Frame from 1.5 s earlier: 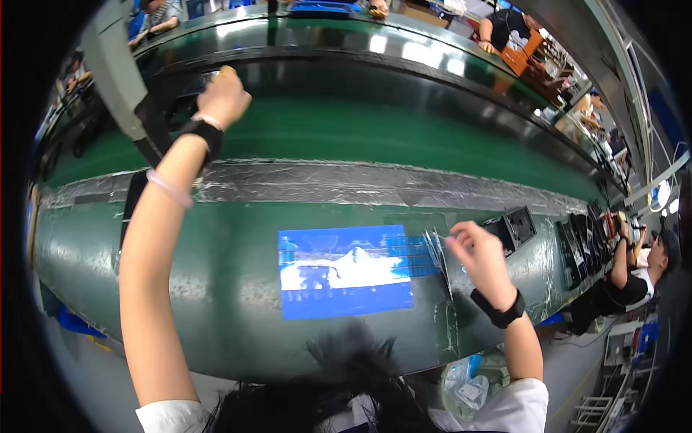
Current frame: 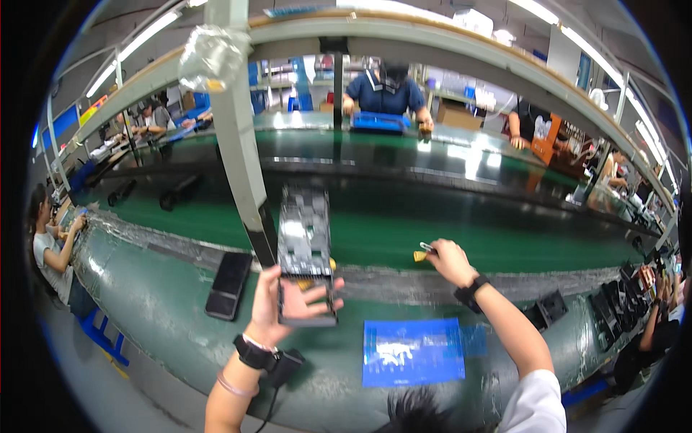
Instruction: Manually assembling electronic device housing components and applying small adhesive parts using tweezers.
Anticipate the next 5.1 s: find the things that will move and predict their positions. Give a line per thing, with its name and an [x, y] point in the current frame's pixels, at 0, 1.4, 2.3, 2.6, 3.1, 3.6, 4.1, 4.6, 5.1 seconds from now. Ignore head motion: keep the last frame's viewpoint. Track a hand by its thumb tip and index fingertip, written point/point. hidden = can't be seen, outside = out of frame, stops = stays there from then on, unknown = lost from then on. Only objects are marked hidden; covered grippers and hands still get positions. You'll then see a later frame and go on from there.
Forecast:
metal tweezers: [428, 249] [407, 321] [403, 312] [401, 320] [398, 320] [398, 320] [400, 322] [420, 305] [463, 291]
black plastic device housing: [306, 254] [338, 328] [338, 327] [338, 328] [339, 329] [340, 328] [340, 328] [345, 311] [421, 290]
small blue adhesive tab: hidden hidden hidden hidden [360, 325] [360, 325] [363, 328] [382, 307] [418, 293]
left hand: [282, 264]/[322, 259] [327, 329]/[340, 317] [328, 334]/[338, 321] [326, 335]/[336, 322] [326, 336]/[337, 322] [326, 336]/[338, 322] [328, 335]/[338, 322] [335, 320]/[342, 298] [413, 318]/[415, 274]
right hand: [430, 255]/[433, 253] [413, 319]/[414, 317] [409, 313]/[413, 306] [407, 328]/[407, 317] [405, 322]/[405, 317] [405, 321]/[404, 317] [409, 321]/[412, 315] [439, 305]/[438, 294] [491, 281]/[491, 273]

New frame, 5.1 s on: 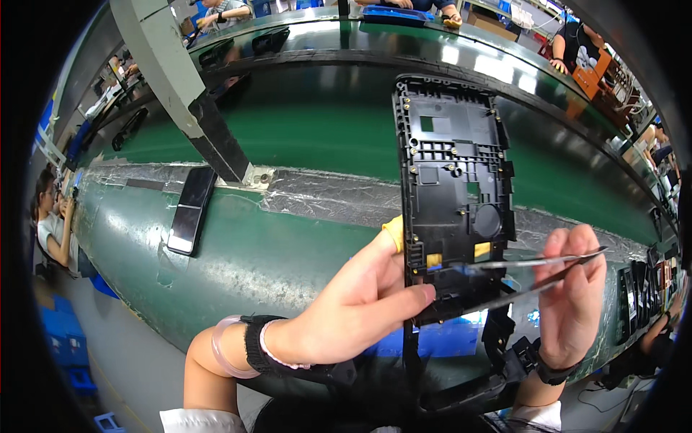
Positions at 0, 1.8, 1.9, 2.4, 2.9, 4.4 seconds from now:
metal tweezers: [535, 271] [515, 283] [514, 283] [516, 290] [516, 289] [511, 266]
black plastic device housing: [456, 244] [468, 264] [467, 264] [468, 268] [466, 266] [473, 272]
small blue adhesive tab: [454, 267] [422, 292] [420, 292] [419, 296] [416, 288] hidden
left hand: [433, 296]/[448, 209] [435, 331]/[450, 233] [431, 322]/[446, 230] [420, 328]/[442, 239] [426, 317]/[442, 231] [407, 300]/[426, 270]
right hand: [584, 265]/[575, 239] [549, 253]/[557, 245] [550, 255]/[556, 245] [551, 264]/[560, 251] [551, 265]/[555, 248] [550, 272]/[560, 251]

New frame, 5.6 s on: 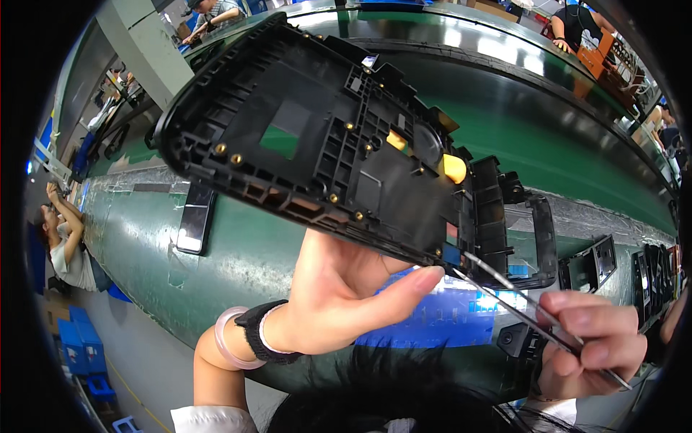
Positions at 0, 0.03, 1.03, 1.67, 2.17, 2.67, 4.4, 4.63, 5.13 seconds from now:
metal tweezers: [541, 323] [544, 328] [620, 265] [575, 332] [582, 326] [564, 344] [571, 266] [470, 267] [436, 265]
black plastic device housing: [395, 179] [401, 179] [375, 104] [343, 86] [443, 103] stops
black plastic device housing: [403, 82] [403, 82] [403, 82] [403, 82] [403, 82] [403, 82] [393, 117] [316, 235] [337, 255]
small blue adhesive tab: [451, 254] [459, 258] [560, 230] [560, 309] [555, 314] [555, 317] hidden hidden hidden
left hand: [431, 289]/[421, 178] [430, 291]/[425, 183] [372, 90]/[352, 55] [357, 58]/[341, 54] [86, 286]/[91, 279] [179, 359]/[196, 344] [387, 83]/[446, 90] [284, 225]/[333, 211] [302, 275]/[313, 234]
right hand: [548, 387]/[593, 347] [544, 387]/[591, 352] [645, 267]/[650, 261] [576, 342]/[583, 339] [578, 326]/[583, 321] [567, 349]/[570, 347] [577, 267]/[579, 260] [472, 265]/[485, 254] [441, 260]/[458, 249]

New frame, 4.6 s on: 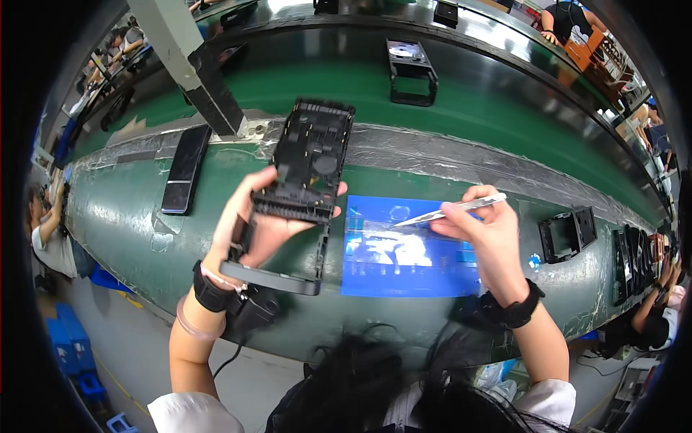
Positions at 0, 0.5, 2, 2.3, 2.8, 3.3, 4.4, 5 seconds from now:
metal tweezers: [451, 211] [417, 212] [460, 263] [461, 266] [460, 265] [460, 269] [464, 239] [500, 155]
black plastic device housing: [297, 193] [314, 210] hidden hidden [413, 227] [416, 230] [440, 247] [460, 199]
small blue adhesive tab: hidden [359, 227] [380, 284] [381, 285] [376, 282] [375, 286] hidden hidden
left hand: [273, 164]/[318, 156] [288, 219]/[297, 182] unknown
right hand: [453, 209]/[464, 200] [422, 206]/[437, 196] [487, 236]/[512, 221] [487, 237]/[513, 223] [483, 239]/[509, 225] [482, 243]/[511, 227] [485, 249]/[514, 199] [529, 155]/[522, 144]

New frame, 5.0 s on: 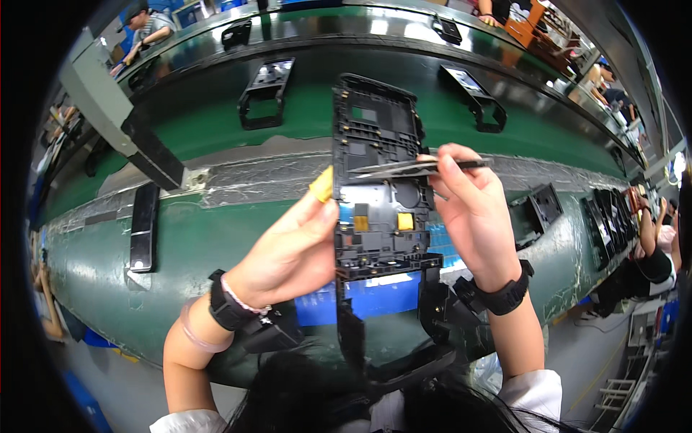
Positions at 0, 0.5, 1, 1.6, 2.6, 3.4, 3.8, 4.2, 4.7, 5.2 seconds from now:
metal tweezers: [419, 168] [466, 337] [454, 319] [562, 308] [544, 335] [340, 420] [349, 418] [360, 244] [356, 244] [416, 261]
black plastic device housing: [386, 222] [337, 196] [338, 209] [249, 94] [306, 92] stops
black plastic device housing: [266, 92] [266, 92] [266, 92] [266, 92] [339, 77] [244, 93] [189, 172] [219, 228] [240, 241] [372, 251]
small blue adhesive tab: hidden hidden hidden hidden hidden hidden hidden [300, 272] [302, 269] [315, 285]
left hand: [338, 200]/[361, 162] [359, 308]/[355, 220] [347, 302]/[366, 261] [249, 69]/[238, 58] [357, 67]/[341, 47] [201, 73]/[241, 68] [144, 192]/[209, 142] [190, 244]/[216, 211] [209, 254]/[226, 224] [314, 318]/[323, 228]
right hand: [451, 161]/[444, 149] [471, 378]/[525, 358] [478, 363]/[520, 350] [553, 286]/[559, 286] [564, 368]/[585, 352] [554, 392]/[575, 376] [518, 363]/[539, 339] [363, 240]/[380, 227] [363, 235]/[379, 223] [441, 238]/[462, 211]

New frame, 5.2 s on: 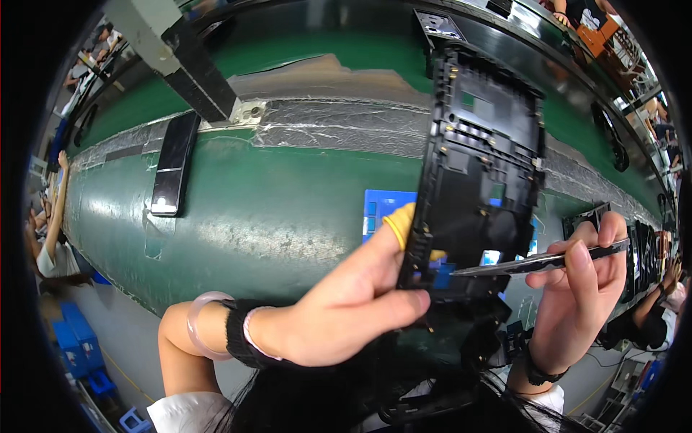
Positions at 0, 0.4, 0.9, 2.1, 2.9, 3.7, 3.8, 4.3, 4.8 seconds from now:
metal tweezers: [541, 262] [543, 269] [541, 269] [580, 230] [526, 241] [556, 313] [543, 323] [538, 329] [548, 302]
black plastic device housing: [470, 233] [497, 233] [499, 233] [495, 230] [476, 228] [407, 154] [400, 162] [397, 166] [392, 166]
small blue adhesive tab: [442, 275] [450, 277] [449, 276] [442, 273] hidden [454, 247] [456, 250] [465, 256] [466, 252]
left hand: [420, 311]/[445, 198] [436, 315]/[456, 190] [432, 318]/[459, 190] [444, 294]/[475, 196] [426, 247]/[414, 243] [434, 267]/[428, 146] [425, 275]/[429, 155] [432, 280]/[446, 177] [435, 277]/[445, 198]
right hand: [577, 246]/[593, 222] [575, 252]/[591, 232] [573, 253]/[588, 232] [624, 252]/[621, 228] [537, 249]/[572, 221] [566, 360]/[598, 349] [547, 364]/[581, 357] [540, 363]/[577, 367] [579, 330]/[596, 320]

